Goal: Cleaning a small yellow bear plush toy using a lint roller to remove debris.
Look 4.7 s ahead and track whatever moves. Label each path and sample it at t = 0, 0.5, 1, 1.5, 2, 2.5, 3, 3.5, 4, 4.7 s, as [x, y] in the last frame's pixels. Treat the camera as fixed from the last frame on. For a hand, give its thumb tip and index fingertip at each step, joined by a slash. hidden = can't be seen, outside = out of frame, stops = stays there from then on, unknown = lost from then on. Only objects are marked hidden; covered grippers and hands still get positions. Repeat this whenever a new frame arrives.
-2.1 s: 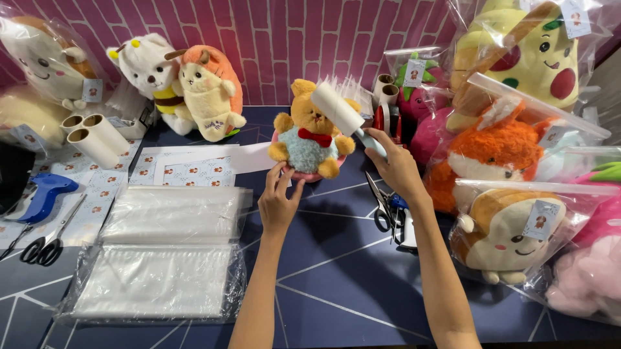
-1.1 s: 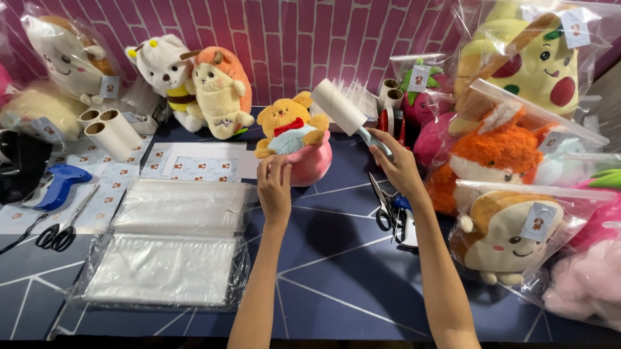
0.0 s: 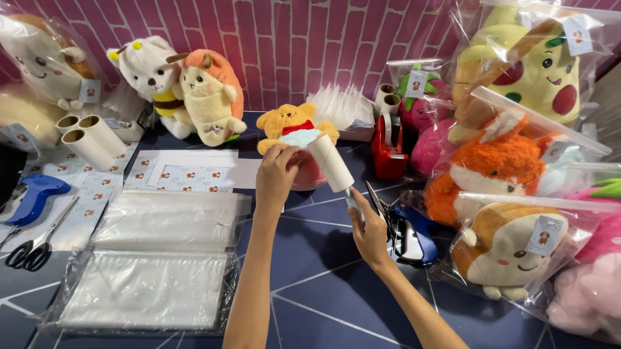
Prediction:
yellow bear plush in pink pot: [297, 143] [300, 144] [321, 150] [319, 150] [320, 151] [317, 151] [316, 152] [315, 148] [313, 146] [317, 150]
lint roller with light blue handle: [336, 172] [350, 166] [344, 170] [344, 169] [353, 165] [355, 164] [353, 165] [347, 169] [339, 174] [360, 164]
left hand: [299, 162]/[298, 151] [301, 155]/[300, 152] [307, 157]/[306, 153] [303, 160]/[307, 150] [308, 158]/[303, 157] [308, 158]/[308, 149] [312, 160]/[308, 154] [303, 161]/[303, 156] [307, 163]/[304, 150] [317, 163]/[316, 153]
right hand: [350, 209]/[350, 190] [359, 202]/[361, 184] [356, 206]/[357, 189] [357, 205]/[358, 187] [365, 201]/[365, 184] [368, 200]/[366, 182] [369, 200]/[366, 182] [363, 203]/[360, 185] [357, 209]/[355, 190] [371, 200]/[369, 183]

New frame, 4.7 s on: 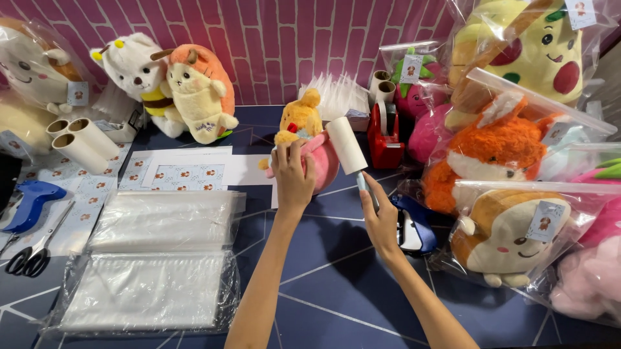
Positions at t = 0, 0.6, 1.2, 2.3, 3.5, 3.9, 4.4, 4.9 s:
yellow bear plush in pink pot: [307, 142] [305, 139] [310, 139] [306, 141] [314, 139] stops
lint roller with light blue handle: [350, 155] [342, 160] [332, 166] [339, 161] [357, 155] [318, 175] [341, 162] [354, 154]
left hand: [307, 156]/[306, 145] [296, 151]/[294, 148] [300, 158]/[298, 150] [301, 157]/[294, 148] [300, 158]/[291, 135] [302, 162]/[294, 136] [302, 156]/[287, 136] [299, 156]/[298, 139]
right hand: [363, 191]/[361, 174] [358, 195]/[356, 177] [352, 200]/[349, 182] [355, 196]/[353, 178] [367, 190]/[367, 172] [340, 208]/[335, 191] [354, 198]/[354, 180] [367, 191]/[367, 171]

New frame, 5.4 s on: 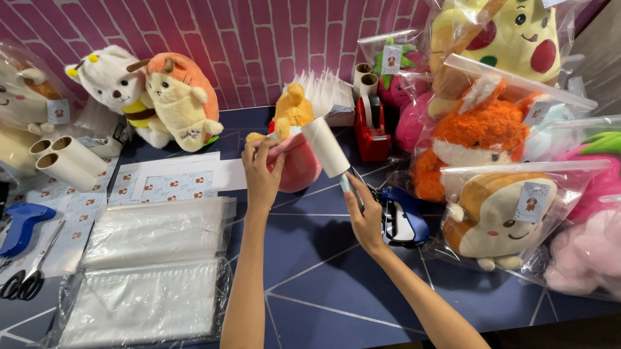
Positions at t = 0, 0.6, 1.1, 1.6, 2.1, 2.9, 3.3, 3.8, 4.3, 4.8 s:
lint roller with light blue handle: [331, 157] [341, 153] [321, 165] [320, 166] [325, 163] [344, 151] [313, 169] stops
left hand: [282, 155]/[280, 146] [282, 158]/[281, 147] [281, 158]/[277, 152] [290, 159]/[286, 145] [288, 162]/[287, 143] [297, 161]/[288, 150] [290, 165]/[284, 153] stops
right hand: [348, 190]/[346, 172] [355, 187]/[352, 171] [340, 197]/[337, 180] [338, 201]/[335, 183] [340, 198]/[339, 180] [355, 185]/[354, 168] [336, 200]/[332, 184] stops

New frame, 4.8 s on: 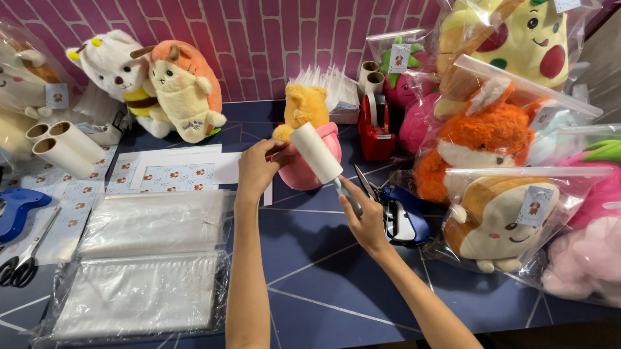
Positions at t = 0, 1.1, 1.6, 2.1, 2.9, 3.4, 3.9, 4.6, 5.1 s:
lint roller with light blue handle: [322, 162] [329, 157] [345, 148] [345, 148] [316, 167] [323, 163] [343, 151] [313, 169] [327, 161]
left hand: [295, 158]/[289, 146] [288, 159]/[288, 146] [295, 162]/[291, 150] [298, 161]/[291, 150] [290, 158]/[286, 149] [292, 160]/[286, 149] [284, 163]/[281, 153] stops
right hand: [341, 195]/[338, 178] [346, 192]/[345, 175] [360, 185]/[357, 168] [358, 186]/[355, 169] [338, 196]/[333, 179] [341, 196]/[338, 178] [356, 187]/[354, 172] [336, 199]/[330, 183] [342, 197]/[341, 179]

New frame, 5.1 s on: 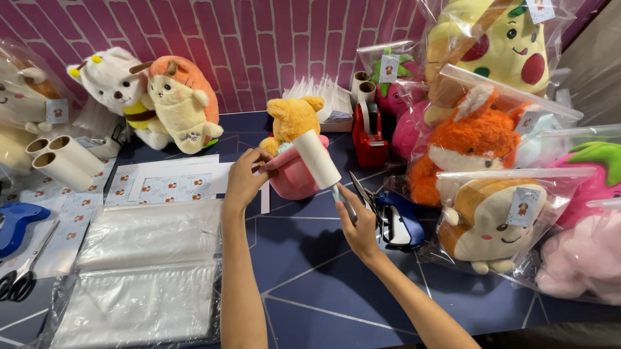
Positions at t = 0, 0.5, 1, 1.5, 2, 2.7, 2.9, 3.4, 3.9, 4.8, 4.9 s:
yellow bear plush in pink pot: [294, 146] [294, 147] [294, 147] [296, 147] [298, 147] [289, 146] [285, 146] [283, 146] [279, 147] [283, 147] [284, 148]
lint roller with light blue handle: [322, 169] [329, 165] [334, 162] [341, 158] [349, 157] [327, 165] [316, 170] [312, 171] [313, 172] [318, 168] [323, 164]
left hand: [276, 172]/[274, 163] [273, 173]/[273, 163] [274, 173]/[273, 162] [275, 173]/[274, 162] [275, 172]/[274, 161] [292, 161]/[292, 145] [287, 162]/[287, 146] [284, 161]/[285, 147] [284, 163]/[281, 149] [287, 164]/[285, 148] [288, 165]/[288, 146]
right hand: [338, 203]/[337, 185] [343, 199]/[341, 182] [347, 196]/[345, 178] [353, 193]/[351, 176] [359, 190]/[356, 177] [339, 201]/[338, 184] [335, 202]/[332, 185] [333, 201]/[330, 184] [332, 202]/[328, 184] [337, 201]/[334, 186] [343, 197]/[340, 181]

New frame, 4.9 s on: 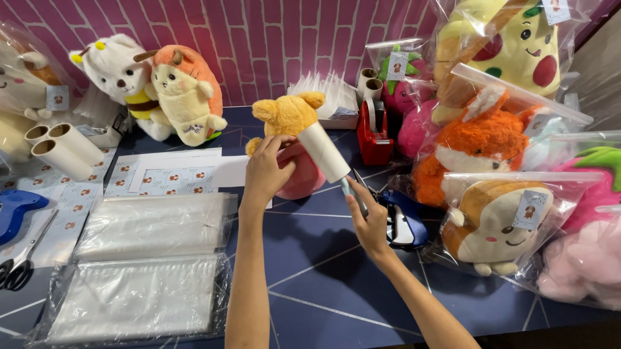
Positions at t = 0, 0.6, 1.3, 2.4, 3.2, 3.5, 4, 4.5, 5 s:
lint roller with light blue handle: [330, 162] [347, 156] [344, 156] [325, 167] [334, 160] [327, 170] [326, 173] [323, 176] [312, 182]
left hand: [294, 162]/[295, 142] [300, 161]/[297, 136] [298, 163]/[290, 141] [300, 162]/[286, 131] stops
right hand: [349, 195]/[347, 179] [358, 190]/[358, 172] [358, 188]/[357, 172] [347, 198]/[342, 181] [359, 193]/[353, 175] [348, 206]/[344, 187] [347, 208]/[342, 189] [343, 212]/[338, 194] [335, 217]/[331, 199]

